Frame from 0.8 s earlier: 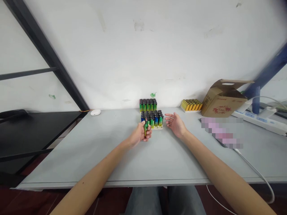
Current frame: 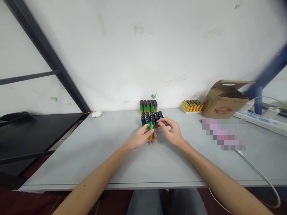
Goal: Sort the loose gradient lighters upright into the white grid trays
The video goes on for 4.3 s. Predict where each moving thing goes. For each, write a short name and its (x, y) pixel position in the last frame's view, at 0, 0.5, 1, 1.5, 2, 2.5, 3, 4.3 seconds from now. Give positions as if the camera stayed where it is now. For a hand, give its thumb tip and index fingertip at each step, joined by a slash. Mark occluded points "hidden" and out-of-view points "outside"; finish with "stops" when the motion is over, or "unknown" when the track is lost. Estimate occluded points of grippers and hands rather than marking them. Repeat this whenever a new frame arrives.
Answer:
green-yellow gradient lighter: (152, 130) (155, 124) (159, 123) (160, 123) (161, 122) (161, 122) hidden hidden
white grid tray of green and blue lighters: (152, 121) (152, 121) (152, 121) (152, 121) (152, 121) (153, 122) (166, 117) (168, 109)
left hand: (154, 129)/(155, 130) (157, 133)/(159, 131) (143, 122)/(145, 124) (142, 124)/(141, 120) (145, 130)/(143, 125) (145, 131)/(145, 126) (156, 125)/(156, 125) (158, 129)/(155, 124)
right hand: (161, 123)/(158, 123) (159, 123)/(159, 119) (162, 122)/(160, 119) (161, 123)/(158, 119) (158, 131)/(159, 121) (157, 130)/(160, 125) (166, 125)/(174, 124) (170, 115)/(177, 116)

